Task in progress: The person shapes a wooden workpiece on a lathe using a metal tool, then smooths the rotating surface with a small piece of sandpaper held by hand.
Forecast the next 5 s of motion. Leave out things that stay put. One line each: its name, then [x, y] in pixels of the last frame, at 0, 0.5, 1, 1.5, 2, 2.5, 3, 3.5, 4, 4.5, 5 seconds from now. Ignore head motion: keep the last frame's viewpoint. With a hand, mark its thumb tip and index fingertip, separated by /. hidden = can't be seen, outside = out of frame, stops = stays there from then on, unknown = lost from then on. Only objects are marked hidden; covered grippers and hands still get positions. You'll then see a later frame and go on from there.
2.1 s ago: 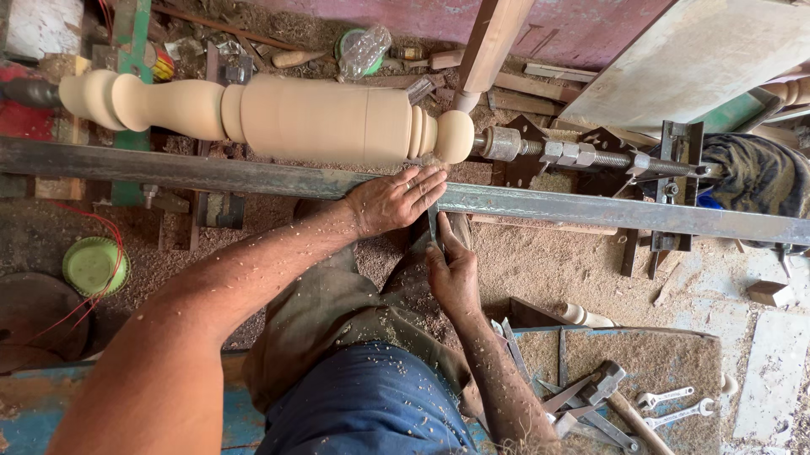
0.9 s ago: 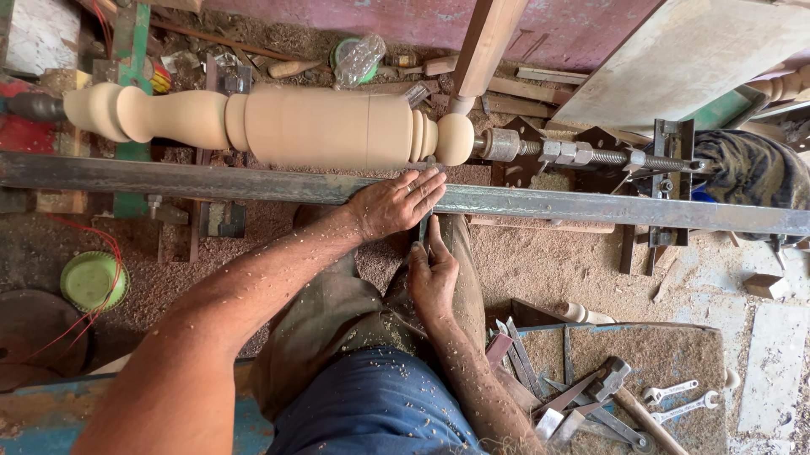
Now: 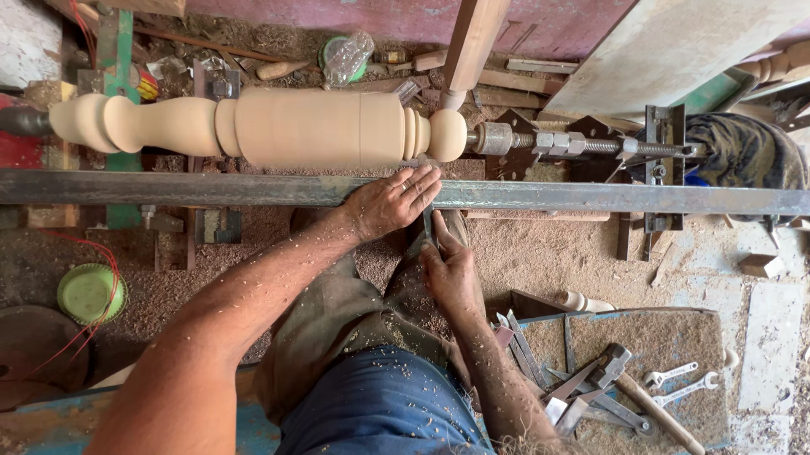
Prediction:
flat metal turning chisel: [428, 222] [427, 221] [424, 222] [422, 218] [415, 218] [409, 220] [404, 222] [457, 263] [448, 218] [408, 226] [407, 225]
left hand: [419, 197]/[436, 181] [418, 199]/[434, 180] [415, 197]/[433, 181] [403, 191]/[427, 185] [403, 190]/[424, 177] [402, 196]/[422, 177] [399, 204]/[420, 181] [434, 276]/[423, 267] [412, 259]/[421, 217] [404, 200]/[432, 191] [405, 198]/[434, 188]
right hand: [426, 250]/[439, 218] [424, 249]/[437, 217] [422, 250]/[438, 220] [425, 250]/[434, 214] [417, 243]/[428, 210] [405, 244]/[418, 213] [396, 245]/[413, 215] [492, 276]/[512, 249] [450, 256]/[461, 226] [395, 243]/[417, 217] [392, 242]/[415, 216]

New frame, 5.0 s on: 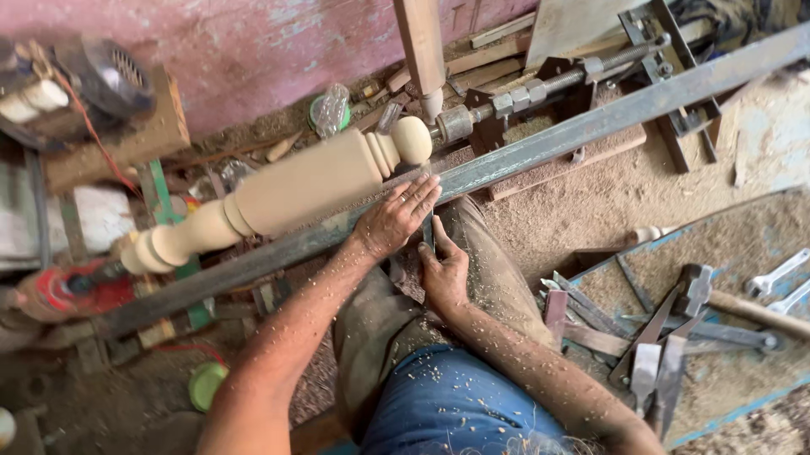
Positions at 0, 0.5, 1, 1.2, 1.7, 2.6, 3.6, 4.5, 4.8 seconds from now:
flat metal turning chisel: [428, 227] [431, 227] [436, 223] [441, 220] [449, 202] [446, 181] [436, 209] [479, 179] [479, 183]
left hand: [415, 205]/[436, 185] [407, 210]/[435, 186] [408, 207]/[435, 183] [410, 207]/[436, 181] [411, 210]/[436, 174] [411, 203]/[432, 164] [423, 200]/[431, 175] [453, 187]/[465, 164] [455, 186]/[465, 164]
right hand: [421, 248]/[434, 217] [426, 250]/[437, 219] [440, 250]/[441, 221] [446, 244]/[443, 214] [452, 220]/[449, 198] [459, 198]/[451, 180] [441, 227]/[445, 203] [495, 188]/[486, 180] [495, 195]/[488, 183]

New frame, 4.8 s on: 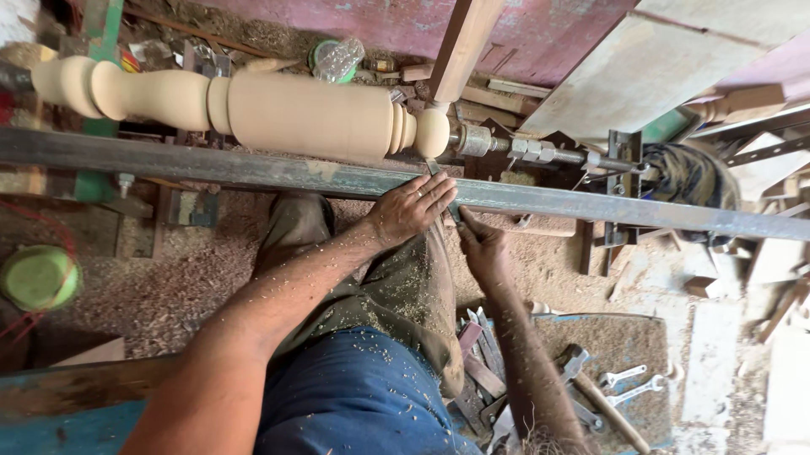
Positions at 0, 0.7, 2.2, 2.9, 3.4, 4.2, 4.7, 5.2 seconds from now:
flat metal turning chisel: [453, 210] [447, 214] [419, 209] [421, 193] [412, 183] [402, 193] [422, 205] [420, 217]
left hand: [432, 201]/[453, 188] [436, 205]/[451, 191] [416, 210]/[434, 199] [374, 239]/[368, 233] [367, 231]/[372, 220] [367, 232]/[377, 226] [388, 251]/[406, 220] [406, 205]/[432, 192]
right hand: [460, 228]/[458, 214] [448, 236]/[454, 219] [402, 225]/[426, 202] [393, 216]/[425, 196] [383, 207]/[423, 185] [380, 209]/[417, 187] [408, 242]/[430, 211] [409, 239]/[430, 210]

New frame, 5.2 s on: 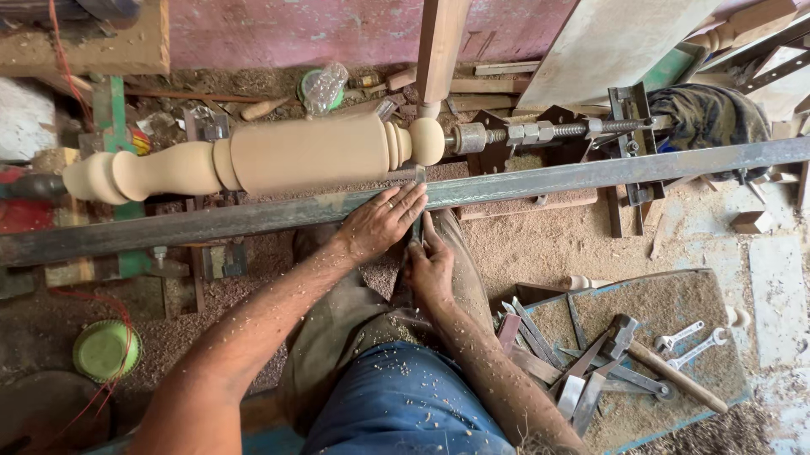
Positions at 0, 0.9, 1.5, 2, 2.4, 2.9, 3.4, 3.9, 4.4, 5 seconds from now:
flat metal turning chisel: [418, 222] [430, 223] [477, 257] [596, 402] hidden hidden hidden hidden hidden hidden
reddish-brown sandpaper strip: [508, 331] [508, 331] [508, 331] [508, 331] [527, 342] [589, 252] [382, 111] [382, 111] [397, 116] [371, 116]
left hand: [402, 214]/[424, 195] [410, 211]/[434, 194] [430, 287]/[435, 281] [403, 297]/[406, 284] [463, 325]/[470, 317] [537, 238]/[539, 215] [382, 103]/[376, 93] [373, 109]/[369, 90] [375, 93]/[377, 95] [370, 94]/[369, 101]
right hand: [412, 246]/[426, 213] [429, 249]/[438, 220] [479, 286]/[488, 255] [580, 424]/[594, 412] [515, 349]/[535, 341] [615, 235]/[634, 209] [402, 157]/[401, 125] [391, 152]/[389, 126] [396, 153]/[410, 121] [379, 153]/[375, 131]

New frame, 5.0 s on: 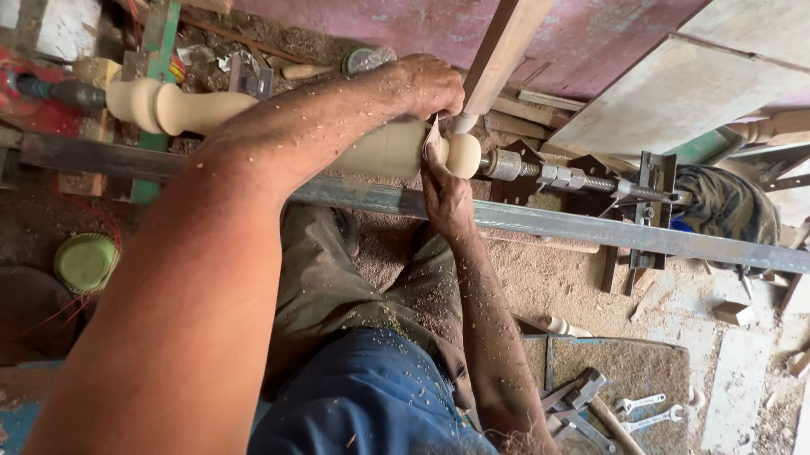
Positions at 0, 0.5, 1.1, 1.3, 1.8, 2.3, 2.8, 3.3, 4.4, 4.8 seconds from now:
reddish-brown sandpaper strip: [433, 136] [447, 134] [450, 141] [449, 146] [451, 143] [459, 141] [457, 145] [463, 152] [482, 161] [473, 165]
left hand: [432, 105]/[430, 111] [445, 109]/[442, 103] [450, 122]/[454, 105] [449, 101]/[454, 91] [446, 128]/[446, 115] [460, 120]/[454, 121] [448, 132]/[452, 130] [446, 133]/[449, 129] [455, 120]/[451, 118] [471, 147]/[452, 144]
right hand: [426, 171]/[429, 147] [439, 163]/[450, 129] [449, 173]/[451, 147] [448, 176]/[448, 140] [441, 189]/[449, 145] [467, 189]/[458, 139] [461, 176]/[463, 151] [468, 179]/[466, 147] [475, 187]/[492, 148] [460, 174]/[459, 161]

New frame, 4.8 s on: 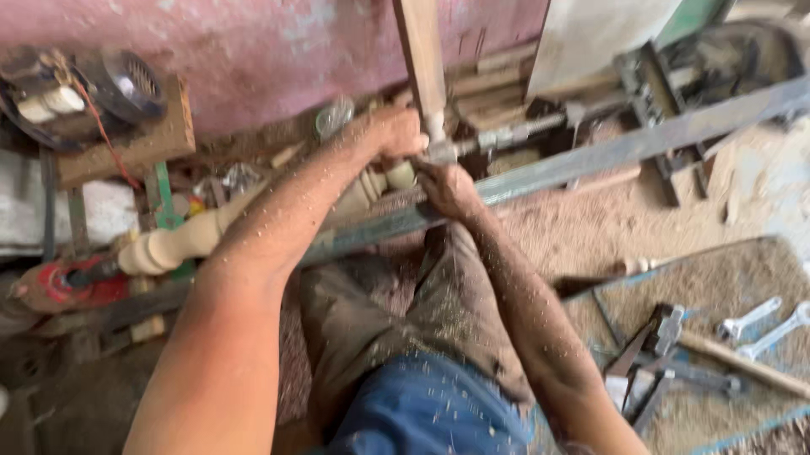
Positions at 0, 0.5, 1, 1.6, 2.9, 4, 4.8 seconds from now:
reddish-brown sandpaper strip: [415, 161] [414, 154] [415, 150] [422, 138] [415, 139] [409, 134] [407, 139]
left hand: [418, 143]/[400, 150] [413, 142]/[391, 153] [429, 124]/[422, 103] [423, 117]/[397, 145] [416, 107]/[414, 126] [411, 99]/[404, 114] [402, 125]/[394, 129]
right hand: [419, 172]/[415, 161] [418, 163]/[411, 150] [413, 148]/[415, 145] [418, 145]/[414, 145] [417, 143]/[413, 146] [415, 136]/[403, 141] [435, 167]/[400, 150]

